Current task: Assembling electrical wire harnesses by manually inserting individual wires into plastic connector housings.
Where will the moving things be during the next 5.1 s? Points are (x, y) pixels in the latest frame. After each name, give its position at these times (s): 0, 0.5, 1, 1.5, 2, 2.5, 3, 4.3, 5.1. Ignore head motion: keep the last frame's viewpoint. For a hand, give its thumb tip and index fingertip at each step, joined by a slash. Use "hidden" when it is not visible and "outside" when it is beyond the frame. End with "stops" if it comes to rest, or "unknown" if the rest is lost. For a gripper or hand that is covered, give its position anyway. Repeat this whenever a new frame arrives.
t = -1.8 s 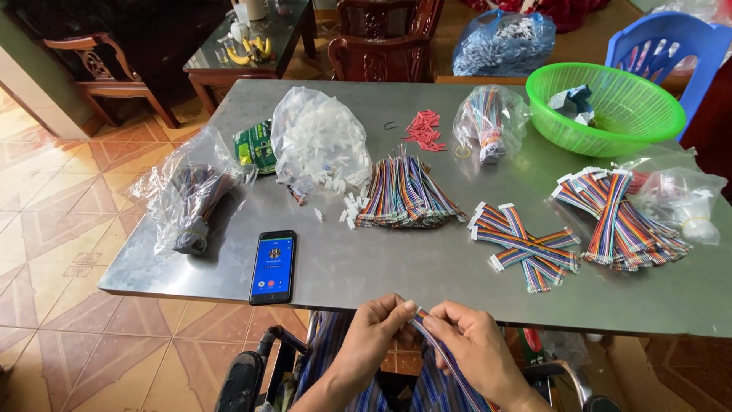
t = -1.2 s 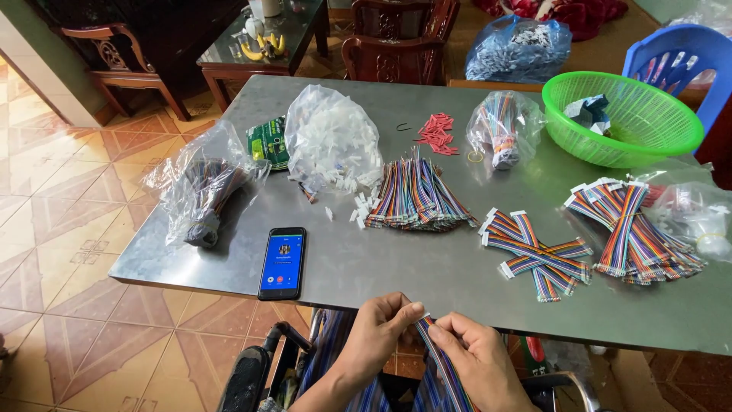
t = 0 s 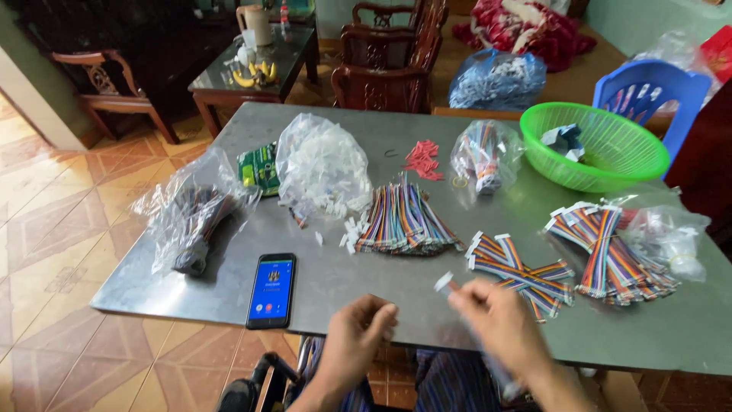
rainbow ribbon cable with white connector: (478, 334) hidden hidden hidden (524, 271) stops
rainbow ribbon cable: hidden hidden (449, 208) (444, 209) (426, 302) (433, 321) (434, 329) (447, 375) (443, 381)
left hand: (397, 312)/(398, 325) (397, 316)/(400, 319) (399, 315)/(402, 319) (399, 310)/(402, 310) (425, 348)/(421, 356) (426, 355)/(418, 365) (428, 365)/(419, 375) (417, 391)/(425, 378) (427, 348)/(423, 351)
right hand: (451, 301)/(457, 315) (436, 227)/(444, 221) (454, 217)/(456, 218) (438, 232)/(441, 214) (427, 338)/(434, 301) (430, 346)/(422, 343) (425, 351)/(418, 350) (430, 341)/(435, 355) (417, 360)/(421, 374)

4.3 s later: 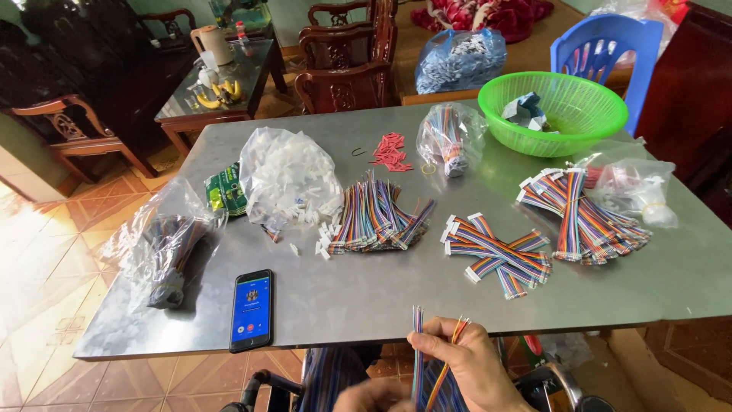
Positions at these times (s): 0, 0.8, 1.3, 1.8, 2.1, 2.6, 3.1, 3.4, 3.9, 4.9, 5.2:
rainbow ribbon cable: (430, 366) (426, 374) (429, 372) (427, 356) (438, 343) (437, 337) (439, 351) (438, 358) (431, 354) (436, 358) (440, 363)
white plastic connector housing: (294, 248) (294, 248) (294, 248) (294, 248) (294, 248) (334, 279) (388, 320) (384, 319) (393, 325) (398, 326) (399, 330)
left hand: (403, 388)/(411, 373) (406, 343)/(402, 347) (406, 340)/(402, 346) (393, 319)/(387, 341) (376, 302)/(376, 302) (288, 249)/(295, 253) (388, 320)/(389, 319) (382, 319)/(390, 308) (388, 321)/(398, 312) (393, 331)/(400, 314) (396, 337)/(402, 319)
right hand: (409, 336)/(416, 348) (399, 357)/(404, 370) (402, 359)/(409, 371) (402, 335)/(404, 346) (412, 317)/(411, 329) (415, 314)/(422, 331) (411, 321)/(414, 337) (409, 329)/(416, 347) (406, 335)/(419, 354) (411, 336)/(421, 354) (412, 337)/(417, 352)

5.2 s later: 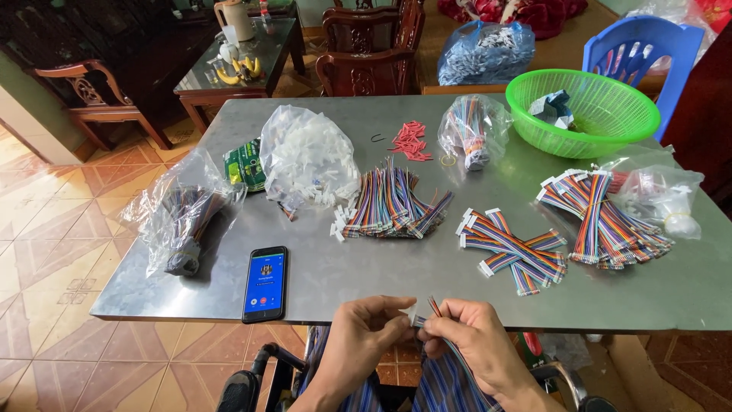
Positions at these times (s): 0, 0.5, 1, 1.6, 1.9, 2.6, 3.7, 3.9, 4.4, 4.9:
rainbow ribbon cable: (452, 349) (444, 345) (446, 345) (443, 341) (439, 344) (441, 341) (422, 319) (423, 321) (430, 326) (428, 353)
white plastic connector housing: (413, 314) (411, 312) (412, 314) (409, 312) (413, 312) (415, 310) (420, 247) (419, 251) (437, 266) (400, 306)
left hand: (409, 319)/(417, 303) (407, 318)/(414, 304) (407, 316)/(415, 306) (403, 310)/(413, 309) (411, 313)/(413, 327) (409, 308)/(406, 328) (432, 346)/(425, 364) (433, 360)/(424, 370) (434, 372)/(429, 374) (418, 329)/(404, 295)
right hand: (425, 322)/(429, 336) (422, 320)/(421, 336) (419, 322)/(415, 336) (416, 322)/(414, 336) (419, 324)/(414, 330) (415, 324)/(411, 333) (418, 340)/(418, 342) (422, 332)/(421, 340) (434, 316)/(432, 320) (424, 324)/(430, 335)

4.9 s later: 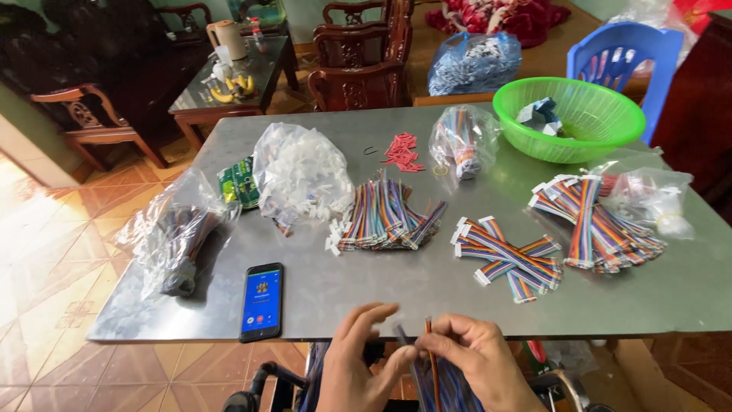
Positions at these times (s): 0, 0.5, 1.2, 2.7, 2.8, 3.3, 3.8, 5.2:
rainbow ribbon cable: (426, 368) (421, 379) (434, 380) (438, 374) (441, 375) (441, 374) (435, 377) (423, 382)
white plastic connector housing: (395, 322) (399, 339) (404, 334) (415, 330) (414, 330) (413, 332) (413, 341) (391, 346)
left hand: (413, 345)/(399, 310) (411, 328)/(400, 344) (399, 330)/(407, 323) (414, 337)/(414, 326) (412, 338)/(414, 326) (411, 337)/(413, 325) (412, 345)/(412, 334) (390, 332)/(390, 357)
right hand: (420, 339)/(427, 350) (415, 343)/(417, 357) (426, 340)/(425, 353) (429, 343)/(424, 351) (432, 338)/(422, 346) (423, 340)/(422, 351) (419, 345)/(423, 359) (409, 351)/(411, 369)

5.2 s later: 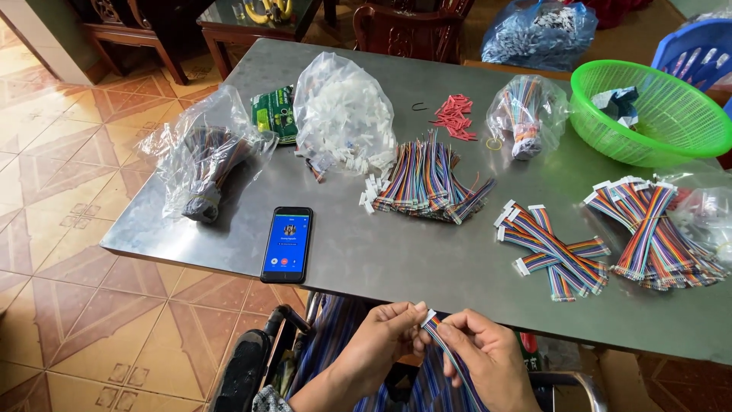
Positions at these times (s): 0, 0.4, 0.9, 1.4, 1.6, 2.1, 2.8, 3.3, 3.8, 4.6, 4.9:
rainbow ribbon cable: (455, 360) (457, 365) (446, 346) hidden hidden hidden (568, 252) stops
white plastic connector housing: (428, 318) (429, 320) (419, 303) hidden hidden hidden (505, 221) stops
rainbow ribbon cable: hidden hidden hidden hidden (462, 186) (445, 145) (505, 307) (448, 278) (453, 283) (483, 307) (479, 308)
left hand: (427, 304)/(424, 329) (430, 304)/(424, 334) (419, 293)/(414, 318) (404, 276)/(402, 286) (405, 279)/(400, 288) (408, 285)/(403, 293) (469, 340)/(458, 333) (449, 322)/(447, 320) (451, 333)/(446, 342) (446, 345)/(443, 351) (445, 343)/(440, 349)
right hand: (441, 326)/(439, 344) (440, 328)/(439, 346) (435, 331)/(432, 349) (489, 199)/(497, 209) (451, 175)/(459, 179) (441, 166)/(442, 170) (460, 319)/(462, 335) (477, 320)/(474, 322) (457, 330)/(451, 337) (450, 333)/(441, 329) (449, 333)/(441, 324)

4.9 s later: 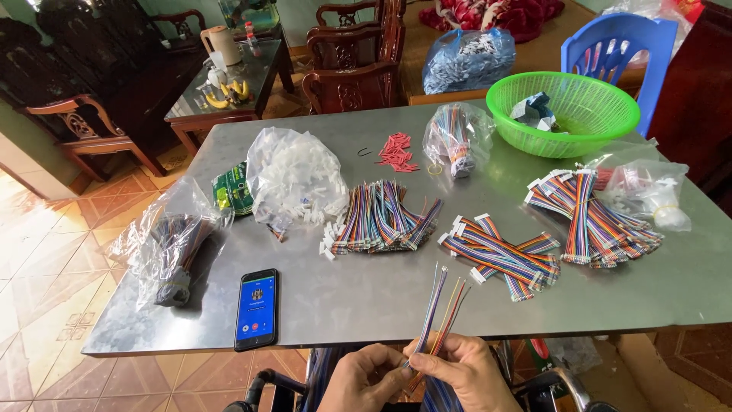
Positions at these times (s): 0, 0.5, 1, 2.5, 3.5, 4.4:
rainbow ribbon cable: (436, 326) (430, 330) (437, 349) (435, 378) (443, 329) (442, 342)
left hand: (410, 368)/(408, 375) (407, 370)/(404, 379) (417, 389)/(418, 392) (422, 360)/(419, 365) (364, 281)/(367, 279) (398, 325)/(404, 324)
right hand: (414, 357)/(406, 350) (410, 353)/(402, 347) (434, 320)/(435, 321) (411, 368)/(427, 387) (426, 309)/(423, 321) (422, 321)/(415, 329)

